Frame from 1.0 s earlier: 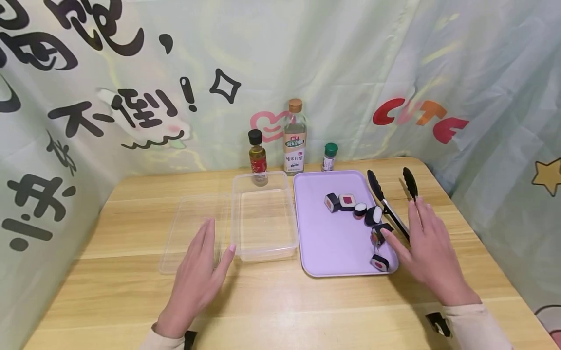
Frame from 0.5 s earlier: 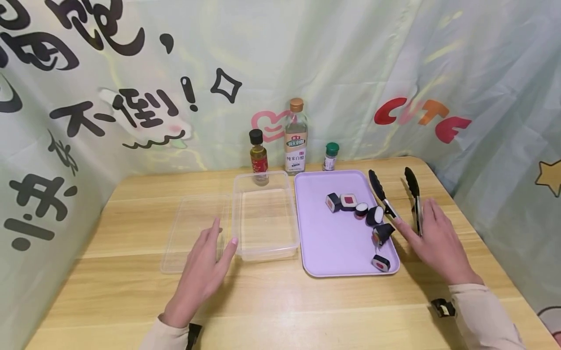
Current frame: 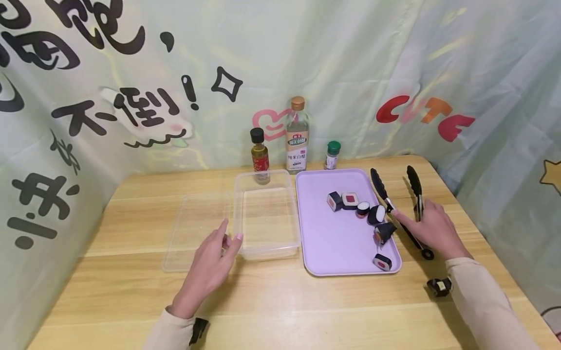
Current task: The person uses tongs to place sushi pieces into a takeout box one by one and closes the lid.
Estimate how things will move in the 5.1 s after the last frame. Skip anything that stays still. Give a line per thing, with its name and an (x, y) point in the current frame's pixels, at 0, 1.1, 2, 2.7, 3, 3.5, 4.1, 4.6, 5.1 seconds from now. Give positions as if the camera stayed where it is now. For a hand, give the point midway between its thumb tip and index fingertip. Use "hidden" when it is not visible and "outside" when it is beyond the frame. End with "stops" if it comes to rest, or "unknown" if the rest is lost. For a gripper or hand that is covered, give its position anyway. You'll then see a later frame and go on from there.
black-tipped metal tongs: (405, 209) (404, 207) (422, 216) (429, 246) (425, 257) (419, 257) (419, 257) (421, 259) (416, 246)
right hand: (418, 206) (409, 211) (433, 222) (451, 254) (442, 265) (437, 265) (437, 263) (437, 264) (432, 255)

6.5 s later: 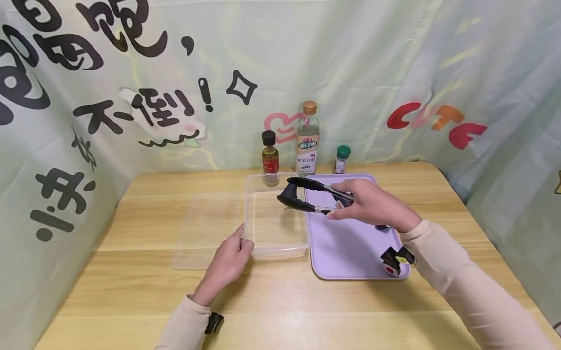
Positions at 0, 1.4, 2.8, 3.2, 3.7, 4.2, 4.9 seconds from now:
black-tipped metal tongs: (321, 199) (297, 205) (357, 209) (367, 214) stops
black cone-shaped sushi hand roll: (288, 193) (280, 215) stops
right hand: (335, 202) (311, 208) (370, 216) (382, 220) (386, 222) stops

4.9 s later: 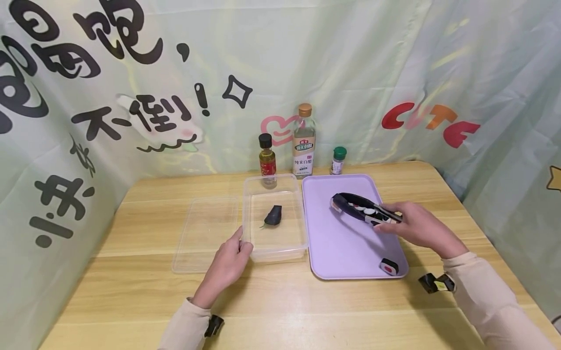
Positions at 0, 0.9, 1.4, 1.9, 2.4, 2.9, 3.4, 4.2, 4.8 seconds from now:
black-tipped metal tongs: (368, 212) (344, 197) (315, 208) (298, 224) (291, 228) (290, 224) (312, 213) (360, 204) (378, 206)
square sushi roll with orange center: (337, 203) (310, 190) (281, 204) (266, 224) (261, 231) (258, 230) (257, 225) stops
right hand: (384, 219) (359, 204) (330, 212) (312, 227) (305, 230) (305, 228) (326, 217) (374, 210) (392, 211)

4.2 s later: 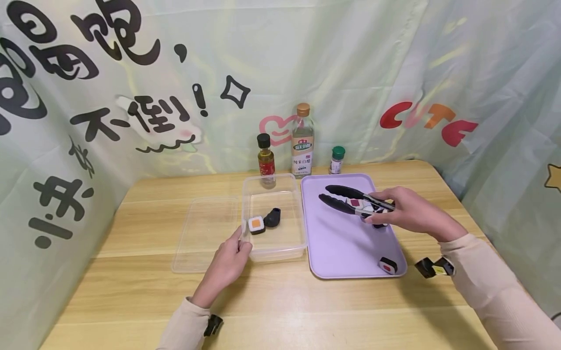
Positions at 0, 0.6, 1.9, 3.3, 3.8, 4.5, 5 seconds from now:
black-tipped metal tongs: (359, 203) (376, 205) (376, 209) (351, 191) (325, 184) (294, 187) (281, 193)
square sushi roll with dark red center: (355, 203) (355, 203) (354, 204) (326, 187) (300, 182) (273, 188) (263, 195)
right hand: (373, 210) (390, 210) (390, 216) (366, 195) (339, 187) (306, 189) (298, 200)

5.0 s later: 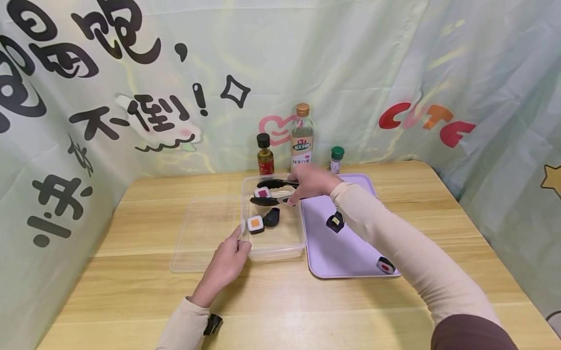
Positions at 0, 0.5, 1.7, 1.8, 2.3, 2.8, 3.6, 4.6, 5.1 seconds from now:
black-tipped metal tongs: (280, 193) (279, 192) (344, 201) (351, 204) (383, 214) (404, 222) (412, 235) (414, 235) (413, 231)
right hand: (297, 199) (293, 199) (358, 206) (365, 209) (397, 220) (418, 228) (426, 239) stops

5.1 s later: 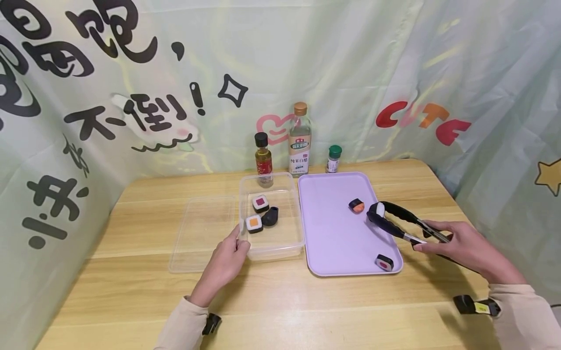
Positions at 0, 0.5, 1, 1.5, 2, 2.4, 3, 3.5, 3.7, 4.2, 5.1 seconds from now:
black-tipped metal tongs: (410, 228) (404, 220) (389, 205) (363, 200) (337, 203) (318, 210) (298, 218) (288, 220) (287, 221) (286, 220) (333, 204)
oval seaweed sushi with white rice: (377, 212) (370, 203) (353, 190) (327, 188) (301, 195) (284, 205) (268, 219) (260, 225) (259, 227) (260, 236) (260, 236)
right hand: (425, 234) (418, 225) (402, 210) (376, 205) (351, 206) (333, 213) (314, 219) (301, 220) (299, 221) (299, 220) (346, 207)

